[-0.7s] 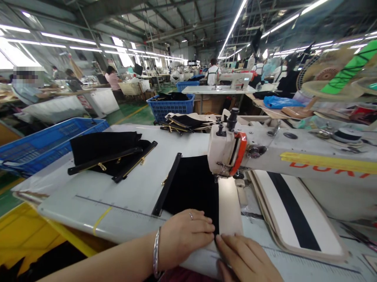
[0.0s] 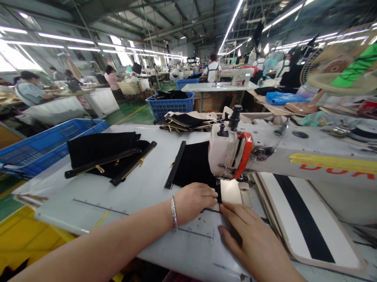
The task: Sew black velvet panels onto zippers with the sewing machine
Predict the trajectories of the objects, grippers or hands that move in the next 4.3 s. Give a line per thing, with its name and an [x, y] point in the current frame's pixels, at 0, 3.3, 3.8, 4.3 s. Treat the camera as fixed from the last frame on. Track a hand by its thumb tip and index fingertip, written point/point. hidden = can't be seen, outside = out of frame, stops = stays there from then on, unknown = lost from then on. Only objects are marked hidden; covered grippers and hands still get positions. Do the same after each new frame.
black velvet zipper panel: [191, 166] [185, 114] [186, 117] [190, 112]
beige panel with black stripe: [230, 190] [198, 114] [201, 117] [204, 110]
beige panel with black stripe: [303, 217] hidden hidden [324, 208]
left hand: [212, 206]/[218, 205] [198, 128]/[193, 118] [198, 131]/[192, 126] [189, 166]/[192, 156]

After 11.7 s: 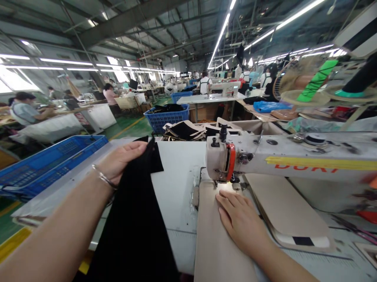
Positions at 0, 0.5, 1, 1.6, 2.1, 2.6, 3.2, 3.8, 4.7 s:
black velvet zipper panel: hidden [194, 241] [197, 239] [194, 237] [193, 236] [191, 220] [193, 194] [191, 175] [193, 161]
beige panel with black stripe: [219, 239] [236, 252] [236, 250] [235, 251] [234, 231] [232, 220] [229, 205] [228, 194] [227, 186]
right hand: [222, 209]/[216, 197] [223, 209]/[218, 195] [222, 208]/[217, 194] [226, 222]/[220, 206] [238, 277]/[226, 254] [233, 269]/[224, 246] [232, 253]/[222, 235] [225, 230]/[219, 213] [221, 206]/[218, 191]

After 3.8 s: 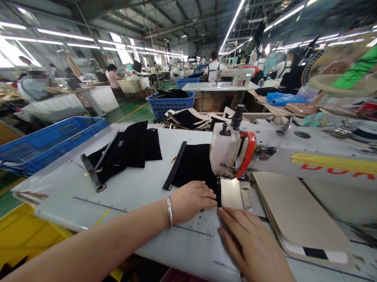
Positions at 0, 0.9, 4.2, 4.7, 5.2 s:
black velvet zipper panel: [191, 167] [195, 151] [221, 122] hidden hidden
beige panel with black stripe: [231, 192] [231, 182] hidden hidden hidden
black velvet zipper panel: [125, 147] [125, 147] [125, 147] [118, 143] [100, 146]
beige panel with black stripe: [297, 215] [297, 215] [220, 236] [219, 221] [219, 209]
left hand: [210, 207]/[219, 206] [210, 181]/[217, 182] [217, 208]/[222, 193] [146, 164]/[152, 145] [47, 138]/[43, 127]
right hand: [225, 231]/[220, 212] [222, 203]/[220, 187] unknown

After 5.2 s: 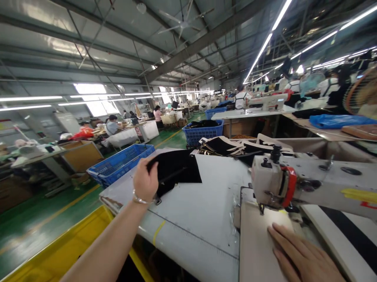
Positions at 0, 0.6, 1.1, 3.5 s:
black velvet zipper panel: [171, 168] [241, 267] [248, 257] [251, 232]
beige panel with black stripe: [268, 243] outside outside [288, 258]
left hand: [153, 163]/[151, 157] [259, 220]/[256, 217] [257, 211]/[255, 211] unknown
right hand: [278, 259]/[270, 232] [278, 245]/[269, 225] [272, 243]/[268, 221] [275, 207]/[281, 212]

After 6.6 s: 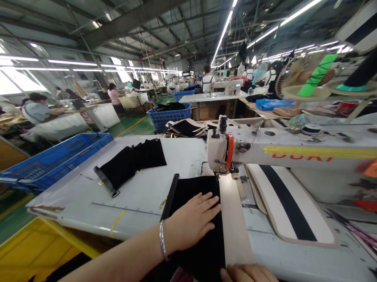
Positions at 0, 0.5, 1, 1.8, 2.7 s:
black velvet zipper panel: [194, 219] [195, 200] [196, 185] [195, 165] [195, 154]
beige panel with black stripe: [234, 223] [232, 206] [229, 194] [227, 182] [228, 179]
left hand: [216, 230]/[225, 210] [219, 232]/[226, 217] [215, 230]/[221, 228] [212, 194]/[218, 193] [211, 179]/[216, 181]

